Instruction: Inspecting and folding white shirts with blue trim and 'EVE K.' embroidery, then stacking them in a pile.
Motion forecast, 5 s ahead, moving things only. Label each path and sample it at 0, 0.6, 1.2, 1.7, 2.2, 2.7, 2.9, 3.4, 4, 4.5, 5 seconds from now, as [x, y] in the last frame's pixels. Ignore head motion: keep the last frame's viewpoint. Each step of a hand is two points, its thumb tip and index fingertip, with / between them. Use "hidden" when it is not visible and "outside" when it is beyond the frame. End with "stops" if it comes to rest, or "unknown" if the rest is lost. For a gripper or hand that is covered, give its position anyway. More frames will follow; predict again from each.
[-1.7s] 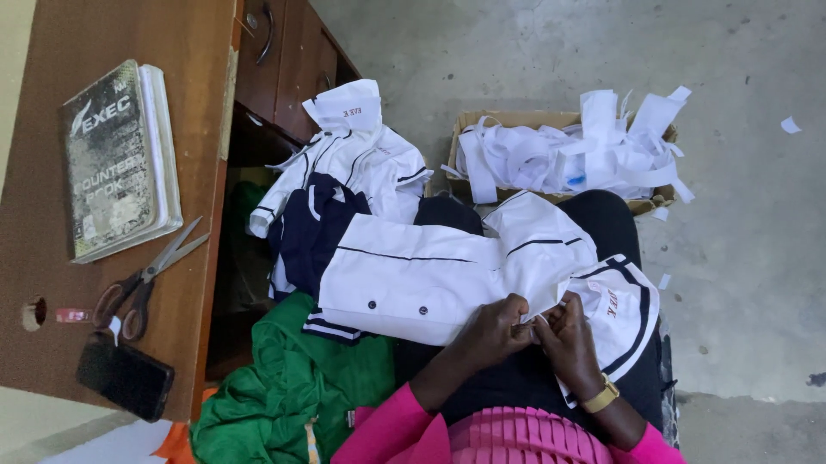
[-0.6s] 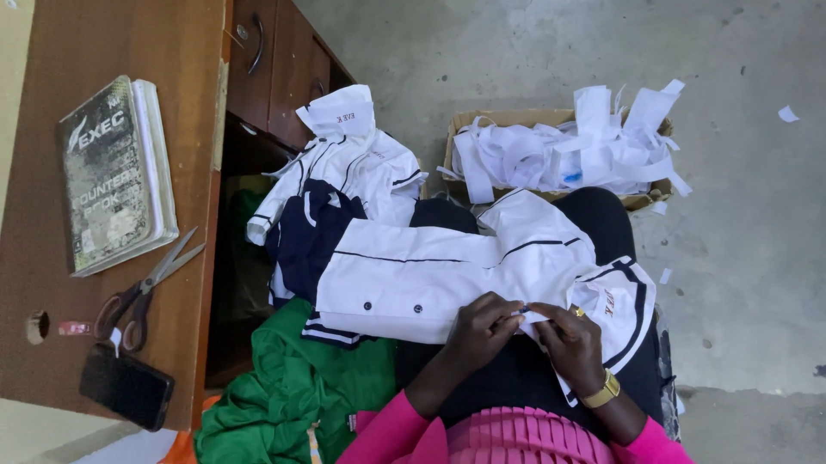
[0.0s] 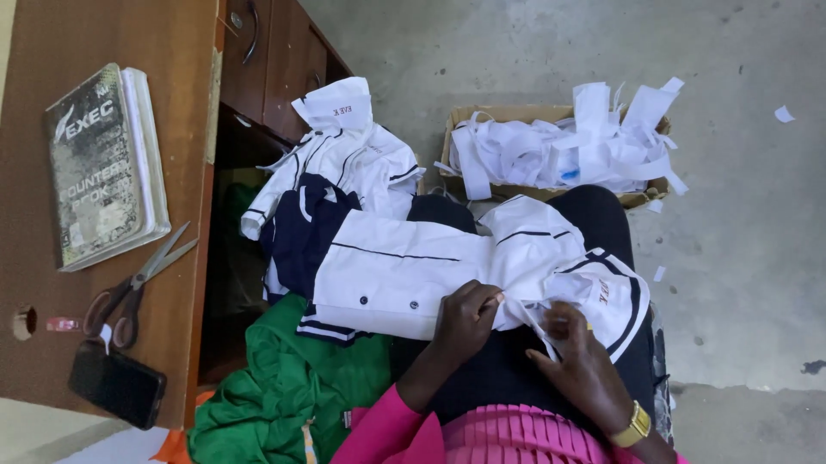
white shirt with navy trim: [472, 273] [475, 277] [473, 277] [481, 275] [477, 278] [476, 276] [476, 277] [480, 277] [478, 282] [476, 279] [503, 285]
left hand: [496, 297]/[500, 295] [539, 283]/[541, 282] [544, 283]/[544, 275] [564, 310]/[568, 309] [562, 301]/[564, 303] [564, 307]/[562, 305] [569, 318]/[566, 308] [567, 318]/[566, 319] [542, 326]/[546, 323] [552, 332]/[545, 337] [422, 234]/[423, 218]
right hand: [528, 360]/[550, 308] [564, 337]/[566, 316] [566, 310]/[559, 298] [569, 317]/[581, 303] [567, 316]/[582, 300] [568, 310]/[586, 298] [575, 324]/[584, 303] [573, 322]/[572, 309] [557, 319]/[577, 339] [561, 351]/[576, 314] [619, 326]/[629, 276]

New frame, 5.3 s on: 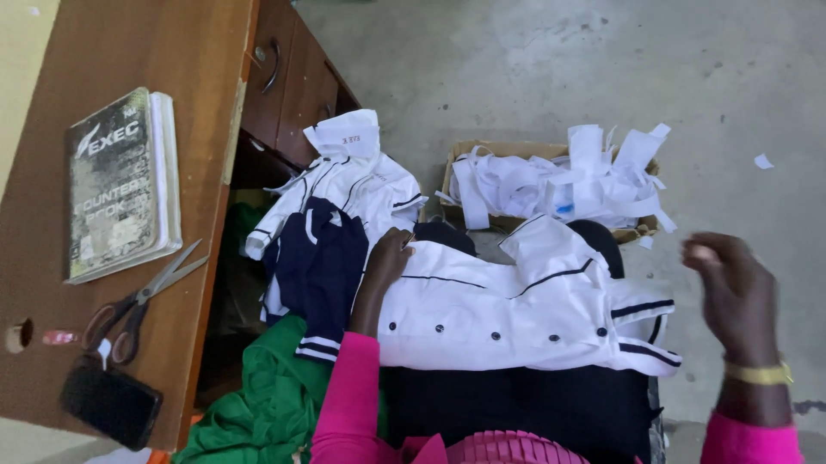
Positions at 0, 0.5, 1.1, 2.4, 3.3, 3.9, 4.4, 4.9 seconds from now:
white shirt with navy trim: [503, 307] [479, 225] [519, 313] [522, 311] [515, 289] [519, 313] [520, 323] [529, 323]
left hand: [413, 250]/[413, 246] [283, 206]/[286, 197] [386, 356]/[384, 368] [442, 401]/[448, 383] [375, 285]/[375, 290] [369, 328]/[360, 345] [380, 339]/[380, 317] [405, 312]/[405, 300]
right hand: [696, 248]/[691, 242] [664, 161]/[676, 145] [680, 379]/[662, 364] [615, 428]/[596, 399] [683, 295]/[647, 299] [675, 372]/[690, 390] [663, 385]/[664, 349] [598, 364]/[642, 328]

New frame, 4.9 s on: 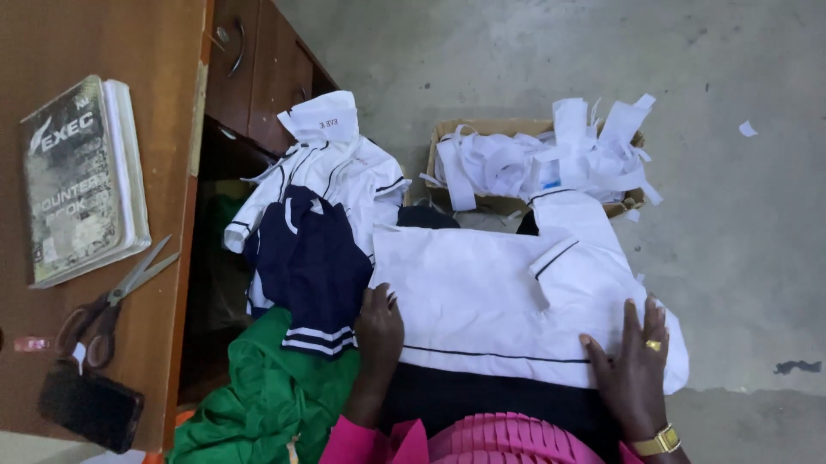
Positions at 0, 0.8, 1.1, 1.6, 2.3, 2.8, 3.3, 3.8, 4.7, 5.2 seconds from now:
white shirt with navy trim: [516, 303] [519, 296] [512, 297] [506, 296] [503, 302] [511, 298] [505, 319] [516, 328] [506, 320] [497, 317]
pink thread snips: hidden [544, 389] [545, 386] [537, 386] hidden hidden hidden hidden [546, 307] [548, 305]
left hand: [390, 297]/[390, 285] [546, 371]/[567, 370] [541, 376]/[558, 367] [534, 373]/[556, 363] [399, 246]/[404, 224] [393, 241]/[397, 229] [356, 282]/[371, 264] [360, 321]/[379, 298] [557, 315]/[534, 326] [556, 309]/[544, 310]
right hand: [585, 341]/[629, 304] [640, 344]/[642, 333] [674, 326]/[671, 320] [565, 331]/[570, 290] [529, 253]/[551, 227] [568, 232]/[603, 234] [636, 306]/[632, 277] [639, 355]/[614, 325] [635, 319]/[631, 317] [631, 308]/[633, 317]

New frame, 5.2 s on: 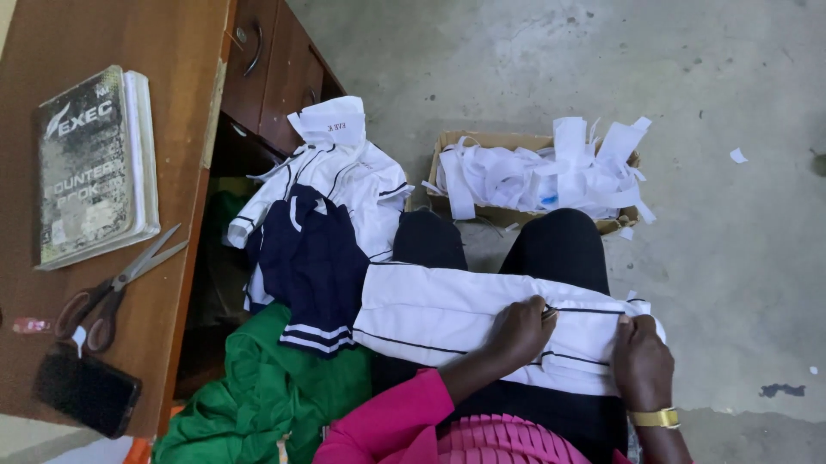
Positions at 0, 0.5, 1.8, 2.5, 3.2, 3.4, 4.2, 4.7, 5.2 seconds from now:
white shirt with navy trim: [497, 322] [494, 326] [504, 332] [509, 330] [527, 321] [570, 347] [603, 342] [584, 351] [578, 345]
pink thread snips: [547, 312] [551, 314] [132, 305] [134, 335] stops
left hand: [555, 316]/[543, 317] [556, 319]/[546, 314] [144, 305]/[115, 301] [385, 366]/[388, 333] [499, 302]/[493, 268] [555, 300]/[540, 262] [604, 292]/[590, 284] [619, 344]/[617, 300] [631, 380]/[637, 361]
right hand: [628, 319]/[629, 328] [637, 293]/[651, 297] [524, 327]/[543, 288] [511, 328]/[519, 297] [493, 327]/[498, 289] [489, 356]/[496, 328] unknown

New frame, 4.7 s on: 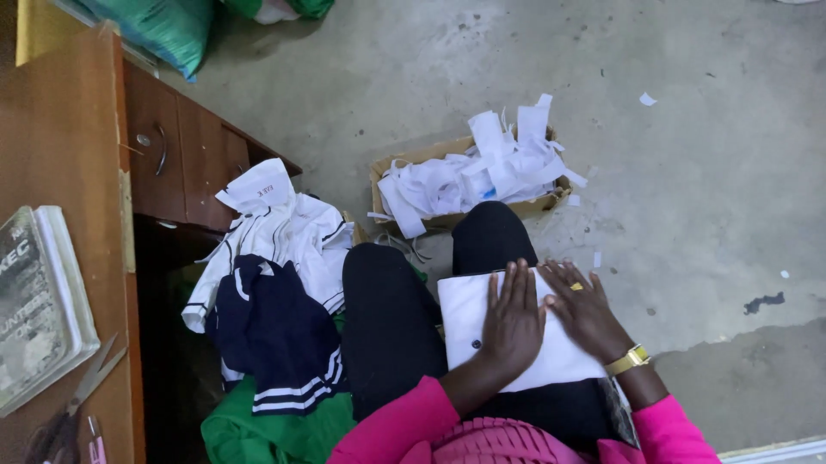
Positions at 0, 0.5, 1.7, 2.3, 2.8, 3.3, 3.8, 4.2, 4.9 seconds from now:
white shirt with navy trim: [523, 329] [522, 323] [371, 358] [377, 362] stops
left hand: [551, 312]/[537, 272] [564, 344]/[563, 324] [300, 281]/[306, 298] [323, 315]/[328, 302] [330, 300]/[327, 319] [306, 295]/[313, 286] [307, 311]/[312, 308] [324, 316]/[317, 307] [371, 325]/[376, 311]
right hand: [546, 299]/[541, 263] [621, 285]/[589, 294] [368, 260]/[392, 259] [392, 276]/[389, 269] [402, 275]/[396, 276] [396, 262]/[391, 266] [401, 294]/[398, 280] [396, 280]/[397, 271] [393, 270]/[398, 279]

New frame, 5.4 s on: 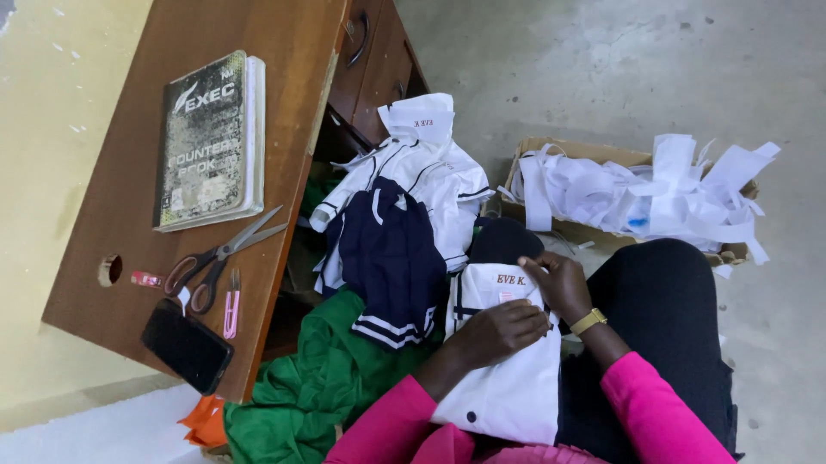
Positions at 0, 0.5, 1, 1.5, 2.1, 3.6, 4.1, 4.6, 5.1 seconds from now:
white shirt with navy trim: [503, 354] [503, 361] [494, 358] [472, 335] [161, 193] [169, 204] [169, 204] [181, 192] [295, 200]
pink thread snips: [232, 308] [232, 308] [232, 308] [232, 308] [232, 308] [440, 399] hidden hidden hidden
white and navy dress: [392, 217] [392, 217] [392, 217] [392, 217] [392, 217] [433, 291] [489, 307] [474, 322] [461, 350]
left hand: [537, 335]/[546, 332] [489, 327]/[476, 292] [456, 359]/[461, 343] [459, 368]/[451, 320] [206, 218]/[188, 213] outside [418, 443]/[431, 420] [269, 196]/[225, 177] [274, 325]/[287, 292]
right hand: [526, 261]/[531, 273] [493, 298]/[486, 268] [538, 343]/[548, 334] [511, 341]/[512, 294] [483, 339]/[474, 314] [520, 285]/[480, 284] [550, 311]/[540, 290] [553, 341]/[564, 343] [643, 287]/[568, 305]

